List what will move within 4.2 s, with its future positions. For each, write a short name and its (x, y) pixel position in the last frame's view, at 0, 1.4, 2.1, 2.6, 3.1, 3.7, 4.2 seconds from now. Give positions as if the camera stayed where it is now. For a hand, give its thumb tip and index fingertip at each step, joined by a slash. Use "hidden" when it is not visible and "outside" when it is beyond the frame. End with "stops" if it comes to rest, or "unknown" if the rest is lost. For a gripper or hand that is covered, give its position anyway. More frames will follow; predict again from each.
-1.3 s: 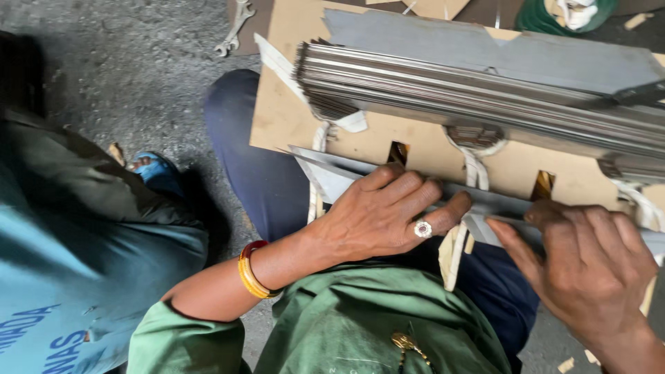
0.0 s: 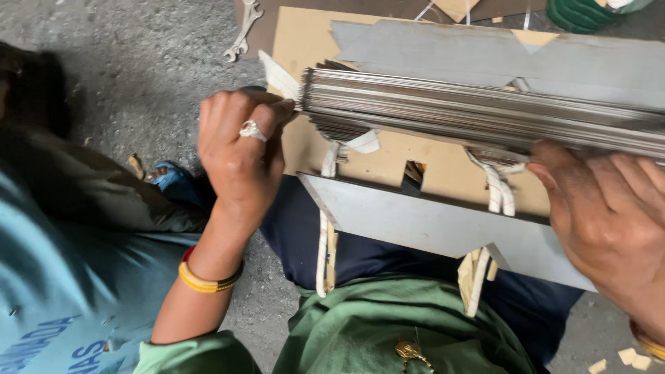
grey notched steel lamination sheet: (488, 143) (509, 150) (507, 150) (510, 149) (508, 153) (508, 153) hidden
grey notched steel lamination sheet: (486, 231) (486, 231) (486, 231) (486, 231) (487, 232) (483, 225) (474, 237)
left hand: (275, 122)/(285, 111) (338, 140)/(362, 126) (365, 150)/(386, 133) (381, 145)/(394, 129) (443, 233)/(459, 188) (460, 266)/(456, 223) (451, 233)/(491, 224)
right hand: (540, 177)/(550, 160) (658, 178)/(655, 185) outside outside (571, 232)/(594, 215) (503, 264)/(540, 230) outside

